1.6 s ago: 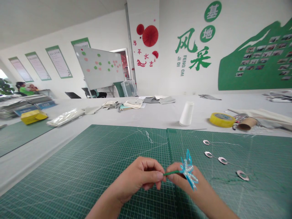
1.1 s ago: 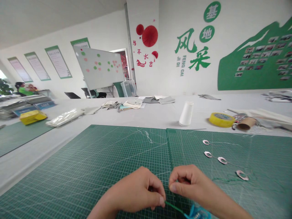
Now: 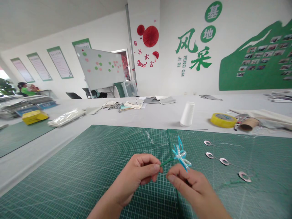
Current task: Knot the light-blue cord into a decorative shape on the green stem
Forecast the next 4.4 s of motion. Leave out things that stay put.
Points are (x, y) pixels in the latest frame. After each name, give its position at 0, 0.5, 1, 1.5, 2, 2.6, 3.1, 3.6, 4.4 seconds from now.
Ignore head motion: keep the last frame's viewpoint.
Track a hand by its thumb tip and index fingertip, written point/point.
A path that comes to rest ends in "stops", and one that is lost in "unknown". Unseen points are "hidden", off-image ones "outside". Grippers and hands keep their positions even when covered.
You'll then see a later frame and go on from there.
light-blue beaded flower on green stem: (179, 156) (205, 218) (184, 168) (175, 155) (181, 158) outside (180, 166) (179, 156) (196, 218)
green wrapping thread: (234, 184) (236, 185) (236, 184) (239, 185) (237, 185) (238, 185) (236, 185) (240, 185) (241, 186)
left hand: (162, 167)/(162, 174) (166, 210)/outside (159, 180)/(161, 191) (159, 166)/(160, 173) (163, 170)/(161, 172) (168, 215)/outside (157, 175)/(158, 183) (163, 167)/(162, 172) (161, 205)/(167, 217)
right hand: (169, 175)/(170, 188) (170, 187)/(174, 196) (171, 181)/(168, 190) (172, 178)/(167, 185) (167, 172)/(168, 183) (168, 196)/(173, 203) (172, 177)/(167, 184) (168, 176)/(166, 184) (173, 195)/(173, 202)

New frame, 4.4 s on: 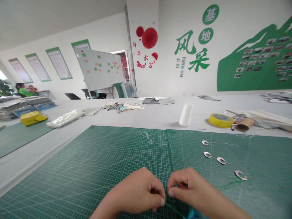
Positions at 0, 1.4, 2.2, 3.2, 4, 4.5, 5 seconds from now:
light-blue beaded flower on green stem: (193, 214) (179, 158) (178, 152) (180, 173) (173, 145) (201, 203) (165, 181)
green wrapping thread: (235, 183) (232, 181) (233, 182) (244, 179) (239, 184) stops
left hand: (159, 202)/(165, 214) (159, 164)/(160, 171) (161, 165)/(160, 166) (160, 172)/(161, 182) (156, 158)/(157, 166) (169, 196)/(172, 206) (157, 179)/(159, 191)
right hand: (170, 193)/(171, 200) (165, 172)/(168, 182) (166, 171)/(168, 180) (172, 172)/(170, 178) (165, 175)/(168, 188) (167, 175)/(170, 183) (169, 177)/(168, 185)

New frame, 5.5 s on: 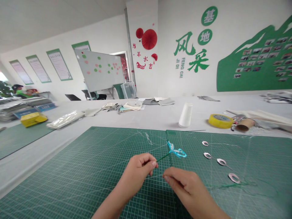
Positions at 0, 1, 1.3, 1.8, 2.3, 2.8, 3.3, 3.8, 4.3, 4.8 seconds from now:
light-blue beaded flower on green stem: (173, 151) (196, 215) (176, 168) (172, 150) (177, 154) (181, 158) (185, 159) (176, 152) (203, 216) (178, 164)
green wrapping thread: (235, 186) (239, 187) (237, 185) (234, 191) (239, 192) (241, 193) (242, 193) (240, 192) (240, 193) (235, 192)
left hand: (156, 162)/(157, 171) (162, 211)/outside (156, 178)/(159, 190) (155, 161)/(156, 171) (163, 167)/(159, 174) (166, 167)/(163, 178) (173, 170)/(166, 182) (164, 164)/(160, 171) (165, 206)/(161, 208) (159, 169)/(157, 178)
right hand: (166, 176)/(166, 188) (168, 179)/(172, 187) (172, 176)/(168, 182) (167, 176)/(164, 185) (169, 176)/(165, 185) (169, 179)/(168, 191) (169, 180)/(168, 193) (167, 182)/(164, 191) (168, 183)/(172, 193) (172, 177)/(167, 183)

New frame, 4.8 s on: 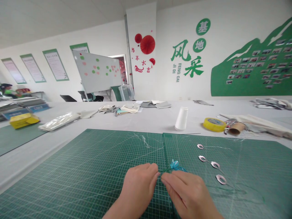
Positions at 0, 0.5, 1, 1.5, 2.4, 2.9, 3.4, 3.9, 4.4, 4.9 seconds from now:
light-blue beaded flower on green stem: (174, 167) (171, 150) (181, 165) (168, 212) (171, 154) (201, 211) (185, 213) (169, 154) (173, 154) (176, 159)
left hand: (155, 172)/(154, 181) (155, 165)/(153, 169) (157, 173)/(156, 177) (157, 208)/(162, 213) (153, 166)/(152, 172) (163, 203)/(162, 208) (154, 203)/(159, 210) (150, 165)/(150, 173) (156, 169)/(155, 173) (156, 173)/(155, 176)
right hand: (168, 179)/(163, 186) (167, 178)/(162, 186) (163, 177)/(162, 186) (164, 186)/(168, 197) (164, 180)/(159, 188) (161, 188)/(159, 198) (164, 185)/(164, 196) (165, 181)/(158, 186) (165, 180)/(160, 190) (163, 178)/(160, 189)

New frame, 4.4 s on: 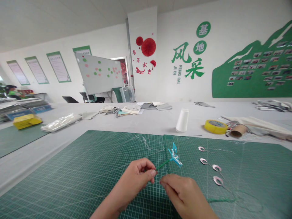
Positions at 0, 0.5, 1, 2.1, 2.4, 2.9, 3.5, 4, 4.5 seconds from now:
light-blue beaded flower on green stem: (173, 157) (176, 162) (195, 216) (173, 160) (173, 160) (175, 161) (177, 163) (175, 161) (174, 159)
left hand: (156, 172)/(155, 175) (157, 175)/(156, 178) (160, 208)/(165, 217) (156, 171)/(156, 178) (156, 172)/(156, 178) (156, 174)/(159, 179) (159, 176)/(158, 179) (157, 175)/(158, 178) (156, 176)/(157, 176)

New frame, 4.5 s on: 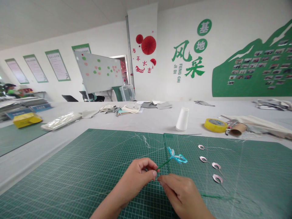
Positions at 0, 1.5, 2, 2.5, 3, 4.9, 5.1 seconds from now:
light-blue beaded flower on green stem: (174, 157) (198, 216) (183, 180) (174, 158) (192, 182) (176, 158) (177, 159)
green wrapping thread: (221, 197) (234, 200) (229, 198) (223, 196) (225, 199) stops
left hand: (157, 173)/(158, 173) (163, 203)/(167, 211) (157, 181)/(160, 190) (153, 168)/(155, 175) (161, 185)/(163, 191) (155, 168)/(156, 176) (157, 170)/(157, 176)
right hand: (163, 181)/(159, 190) (166, 185)/(168, 190) (168, 179)/(165, 185) (165, 180)/(161, 187) (161, 179)/(164, 187) (166, 179)/(162, 187) (166, 180)/(161, 188)

